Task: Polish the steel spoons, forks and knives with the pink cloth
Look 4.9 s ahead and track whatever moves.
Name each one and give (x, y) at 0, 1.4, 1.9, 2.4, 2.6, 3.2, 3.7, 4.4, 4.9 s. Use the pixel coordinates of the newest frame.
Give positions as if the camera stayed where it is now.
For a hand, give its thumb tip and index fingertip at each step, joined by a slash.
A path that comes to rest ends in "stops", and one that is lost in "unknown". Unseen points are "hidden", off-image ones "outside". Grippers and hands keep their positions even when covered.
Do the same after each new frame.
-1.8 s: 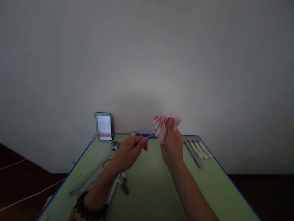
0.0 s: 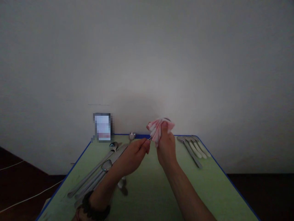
pink and white cloth: (158, 128) (148, 137) (148, 143) (150, 146) (149, 145) (152, 143) (149, 146) (153, 143) (150, 145)
steel spoon: (151, 139) (147, 143) (146, 147) (145, 152) stops
left hand: (148, 140)/(145, 152) (146, 146)/(147, 153) (147, 151)/(147, 157) (144, 156)/(143, 159) (143, 157)/(142, 161) (143, 156)/(141, 165) (143, 157)/(142, 164) (143, 157)/(143, 162) (143, 157)/(144, 162)
right hand: (163, 123)/(147, 127) (152, 131)/(145, 137) (150, 137)/(146, 141) (154, 138)/(147, 142) (153, 138)/(146, 143) (155, 136)/(149, 139) (150, 140)/(147, 143) (155, 137)/(151, 138) (150, 140)/(148, 142)

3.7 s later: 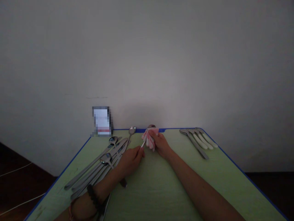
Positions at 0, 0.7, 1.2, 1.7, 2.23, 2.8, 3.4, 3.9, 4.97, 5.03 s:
pink and white cloth: (149, 137) (153, 133) (150, 136) (150, 135) (149, 135) (149, 135) (149, 137) (150, 136) (154, 133) (154, 133)
right hand: (150, 131)/(147, 135) (155, 127)/(151, 129) (150, 130)/(147, 133) (149, 131)/(147, 133) (150, 130)/(147, 131) (151, 129)/(147, 133) (150, 130)/(146, 134) (150, 129)/(147, 132) (156, 124)/(152, 127) (156, 124)/(152, 128)

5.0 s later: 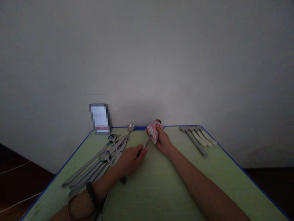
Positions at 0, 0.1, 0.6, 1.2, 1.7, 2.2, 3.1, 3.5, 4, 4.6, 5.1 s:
pink and white cloth: (153, 131) (153, 131) (154, 131) (148, 136) (154, 132) (145, 148) (152, 132) (156, 131) (148, 135) (155, 131) (150, 135)
steel spoon: (147, 143) (147, 143) (147, 145) (144, 145) (142, 139) (131, 135) (144, 147) (149, 144) (144, 142) (147, 142) (144, 142)
left hand: (146, 149)/(142, 156) (146, 149)/(142, 157) (147, 152)/(142, 162) (145, 151)/(142, 162) (141, 141)/(142, 140) (134, 135)/(137, 135) (147, 151)/(148, 143) (149, 160)/(153, 153) (144, 149)/(148, 151) (144, 148)/(147, 144) (144, 146)/(146, 138)
right hand: (155, 122)/(152, 125) (155, 122)/(151, 125) (157, 122)/(150, 126) (149, 127)/(144, 134) (155, 124)/(150, 127) (141, 147)/(142, 148) (153, 124)/(148, 131) (157, 122)/(152, 126) (149, 128)/(145, 134) (158, 122)/(152, 125) (151, 127)/(148, 131)

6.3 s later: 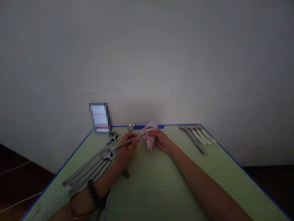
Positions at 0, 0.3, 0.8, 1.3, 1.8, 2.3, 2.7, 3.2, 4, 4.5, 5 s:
pink and white cloth: (149, 135) (148, 137) (150, 131) (149, 134) (146, 141) (151, 132) (156, 129) (148, 133) (150, 133) stops
steel spoon: (136, 138) (134, 138) (138, 140) (136, 140) (132, 137) (139, 141) (148, 140) (143, 141) stops
left hand: (137, 137)/(137, 136) (138, 136)/(138, 136) (142, 140)/(143, 135) (140, 139)/(142, 135) (139, 136)/(137, 135) (142, 140)/(143, 138) (141, 143)/(149, 141) (142, 144)/(147, 145) (142, 146)/(147, 148) (143, 147)/(148, 149) (144, 144)/(146, 144)
right hand: (149, 134)/(147, 131) (149, 140)/(145, 135) (152, 124)/(149, 126) (148, 133)/(147, 130) (143, 143)/(143, 141) (148, 128)/(148, 130) (156, 123)/(154, 124) (148, 128)/(146, 132) (150, 131)/(149, 130) (150, 128)/(148, 128) (153, 124)/(149, 128)

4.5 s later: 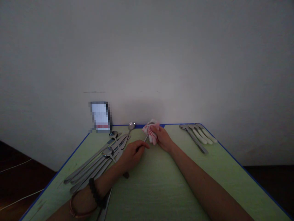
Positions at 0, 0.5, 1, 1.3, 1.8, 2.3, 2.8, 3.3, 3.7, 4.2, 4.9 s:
pink and white cloth: (151, 131) (152, 131) (154, 129) (149, 133) (158, 127) (156, 128) (162, 126) (148, 133) (147, 134) (161, 133) (151, 157)
steel spoon: (146, 139) (146, 139) (146, 139) (145, 140) (146, 138) (147, 138) (149, 137) (147, 134) (146, 133) (147, 138) (125, 130)
left hand: (144, 146)/(149, 148) (144, 143)/(147, 143) (145, 142)/(148, 145) (144, 141)/(146, 146) (144, 142)/(147, 145) (145, 142)/(148, 145) (144, 141)/(146, 147) (144, 140)/(144, 149) (145, 144)/(144, 151) (140, 141)/(137, 152) (98, 102)/(109, 105)
right hand: (150, 127)/(149, 127) (154, 123)/(150, 127) (157, 122)/(151, 124) (151, 125)/(147, 133) (157, 122)/(155, 130) (156, 123)/(154, 130) (163, 120)/(159, 126) (148, 127)/(145, 134) (148, 127)/(145, 132) (158, 128)/(156, 129) (141, 150)/(153, 158)

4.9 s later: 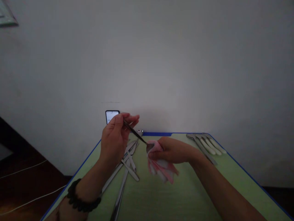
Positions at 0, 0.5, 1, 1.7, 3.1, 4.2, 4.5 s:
pink and white cloth: (160, 162) (163, 138) (169, 152) (170, 124) (164, 126) (173, 160) (164, 152)
steel spoon: (139, 137) (137, 123) (157, 135) (147, 120) (168, 121) (161, 150) (168, 155)
left hand: (119, 113)/(127, 116) (112, 103)/(112, 114) (150, 112)/(144, 125) (118, 108)/(117, 124) (165, 135)/(159, 143) (154, 138)/(139, 147) (159, 142)/(145, 149)
right hand: (151, 155)/(162, 163) (157, 135)/(159, 142) (160, 153)/(170, 155) (163, 117)/(161, 129) (167, 115)/(159, 122) (162, 161)/(169, 169) (155, 151)/(164, 160)

